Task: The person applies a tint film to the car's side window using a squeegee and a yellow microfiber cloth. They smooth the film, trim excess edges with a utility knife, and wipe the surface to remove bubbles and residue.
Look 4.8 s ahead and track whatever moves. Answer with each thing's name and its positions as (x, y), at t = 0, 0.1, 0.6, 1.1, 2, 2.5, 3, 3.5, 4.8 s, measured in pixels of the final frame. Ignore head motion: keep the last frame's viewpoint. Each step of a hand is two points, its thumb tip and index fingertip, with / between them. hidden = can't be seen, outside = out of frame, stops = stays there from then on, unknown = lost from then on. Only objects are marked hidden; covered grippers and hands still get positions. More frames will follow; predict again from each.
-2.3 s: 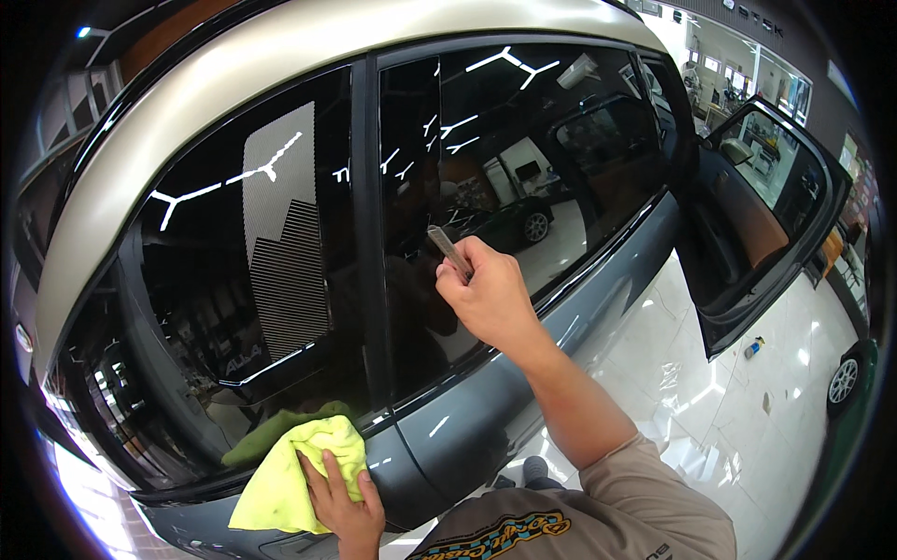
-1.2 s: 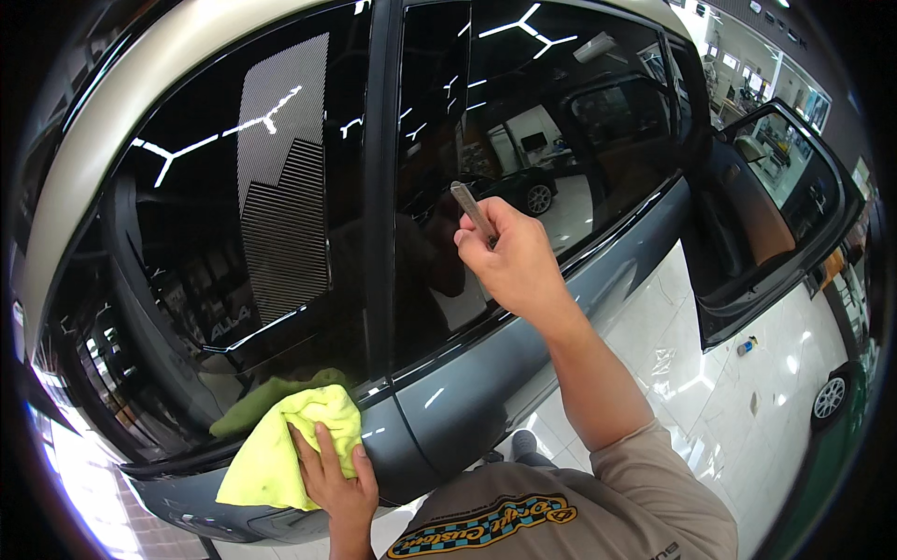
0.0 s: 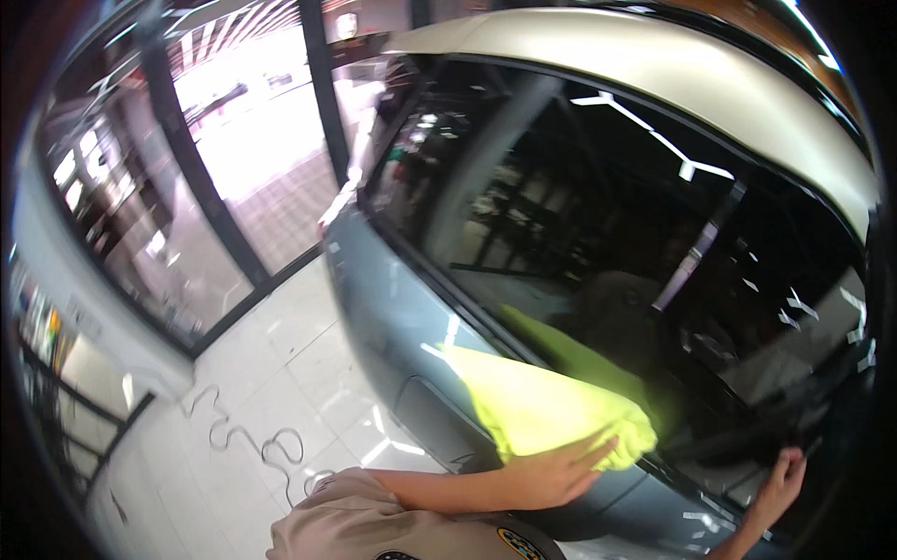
yellow microfiber cloth: (549, 406) (553, 409) (551, 410) (550, 410) (550, 413) (540, 423) (554, 414) (555, 414) (855, 233)
metal utility knife: (806, 442) (810, 441) (815, 427) hidden hidden hidden (785, 447) (781, 438) hidden
left hand: (595, 476)/(614, 437) (601, 474)/(620, 439) (603, 475)/(622, 439) (603, 479)/(622, 441) (604, 484)/(623, 450) (583, 491)/(595, 470) (571, 474)/(587, 435) (571, 477)/(588, 436) unknown
right hand: (785, 453)/(785, 451) (790, 446)/(791, 442) (798, 437)/(799, 434) (795, 434)/(798, 445) (798, 438)/(789, 444) (787, 445)/(790, 440) (774, 445)/(771, 446) (775, 440)/(775, 447) outside

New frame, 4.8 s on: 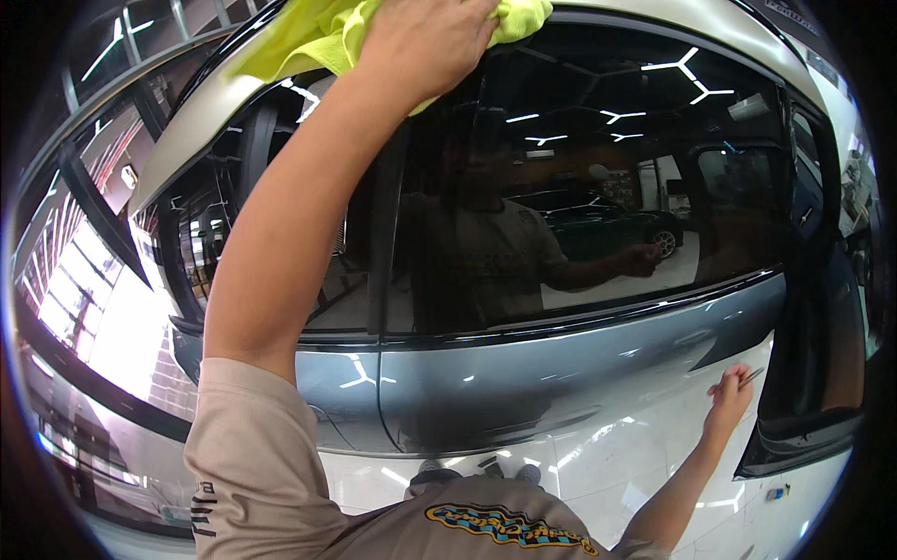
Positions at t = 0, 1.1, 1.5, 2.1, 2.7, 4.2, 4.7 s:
yellow microfiber cloth: (350, 31) (257, 255) (261, 332) (299, 368) stops
metal utility knife: (747, 379) (698, 481) (681, 507) (491, 137) (469, 128) (447, 179) (448, 174)
left hand: (485, 26)/outside (225, 250)/(227, 236) (195, 312)/(189, 300) (291, 368)/(287, 343) (289, 371)/(289, 350) stops
right hand: (730, 370)/(729, 372) (625, 559)/outside (663, 518)/(668, 513) (465, 172)/(469, 191) (449, 175)/(481, 145) (437, 225)/(452, 180) (436, 230)/(455, 183)

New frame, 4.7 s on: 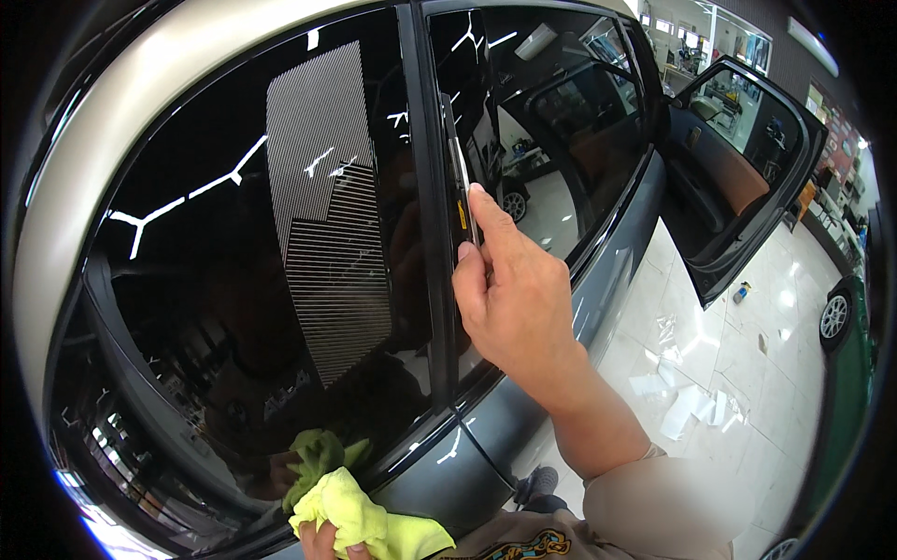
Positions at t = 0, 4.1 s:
yellow microfiber cloth: (359, 518) (376, 495)
left hand: (358, 536)/(329, 517) (401, 524)/(371, 502)
right hand: (468, 252)/(480, 187) (563, 216)/(562, 171)

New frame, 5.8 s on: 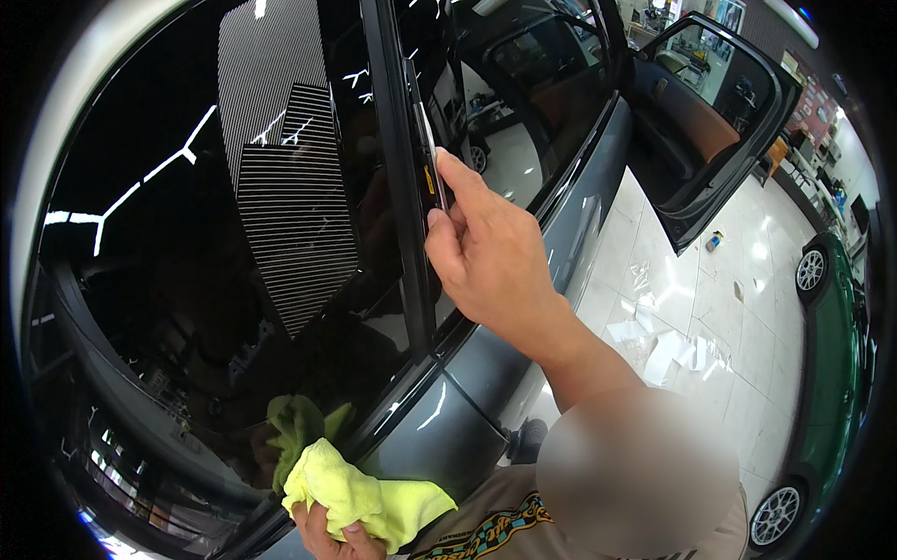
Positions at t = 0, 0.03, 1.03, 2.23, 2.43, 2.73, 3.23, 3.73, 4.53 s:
metal utility knife: (426, 144) (425, 145) (435, 207) (445, 259) (446, 267) (448, 273) (449, 284) (451, 307) (457, 328)
left hand: (354, 517)/(319, 496) (354, 517)/(318, 495) (352, 519)/(318, 499) (349, 527)/(314, 495) (349, 527)/(315, 494) (350, 527)/(314, 495) (349, 529)/(313, 495) stops
right hand: (440, 219)/(445, 156) (440, 220)/(445, 157) (444, 279)/(448, 216) (455, 320)/(455, 265) (455, 327)/(457, 272) (459, 331)/(458, 278) (460, 343)/(459, 292) (464, 367)/(463, 312) (469, 383)/(466, 329)

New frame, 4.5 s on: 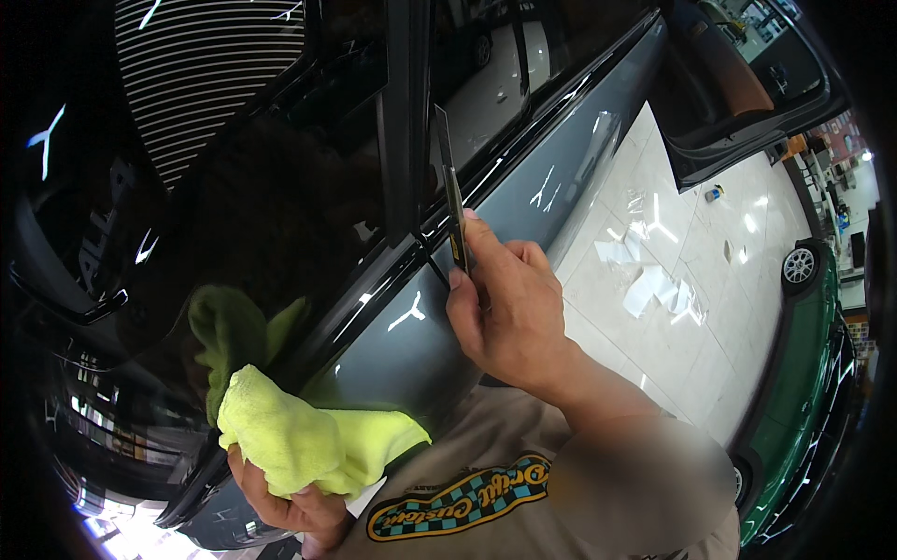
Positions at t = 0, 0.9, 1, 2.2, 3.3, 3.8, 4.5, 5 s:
metal utility knife: (454, 203) (456, 229) (456, 232) (459, 255) (466, 278) (468, 283) (476, 288) (487, 274)
right hand: (462, 282)/(468, 205) (466, 304)/(470, 237) (466, 308)/(471, 239) (479, 326)/(475, 265) (481, 347)/(479, 281) (487, 356)/(480, 287) (501, 362)/(491, 298) (546, 348)/(514, 300)

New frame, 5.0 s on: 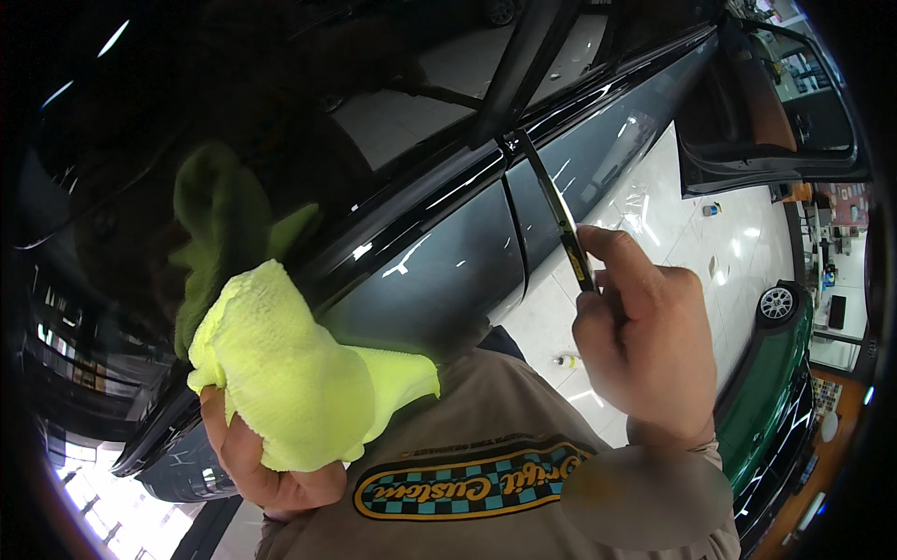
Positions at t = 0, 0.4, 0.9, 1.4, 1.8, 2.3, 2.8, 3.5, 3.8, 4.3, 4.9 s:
yellow microfiber cloth: (299, 372) (318, 363) (563, 333) (640, 362) (578, 456) (579, 501) (668, 430) (648, 451) (648, 468) (655, 458) (662, 448)
metal utility knife: (559, 214) (607, 206) (692, 159) (652, 156) (627, 155) (675, 195) (693, 262) (675, 288) (683, 279) (698, 264) (697, 265)
gray rear car door with tinted window: (617, 67) (617, 67) (617, 67) (617, 67) (633, 60) (699, 111) (767, 249) (730, 163) (745, 207) (763, 242) (764, 238)
left hand: (312, 450)/(252, 374) (326, 432)/(276, 373) (553, 361)/(529, 344) (633, 356)/(619, 359) (574, 454)/(564, 457) (565, 488)/(555, 488) (679, 408)/(668, 420) (649, 440)/(638, 450) (660, 406)/(650, 414) (674, 402)/(669, 411) (677, 405)/(674, 415)
right hand: (608, 305)/(584, 248) (648, 283)/(641, 232) (699, 181)/(679, 172) (604, 190)/(602, 189) (612, 148)/(600, 151) (661, 199)/(645, 192) (681, 270)/(685, 273) (669, 308)/(668, 304) (679, 291)/(681, 288) (685, 284)/(686, 280) (685, 284)/(686, 279)

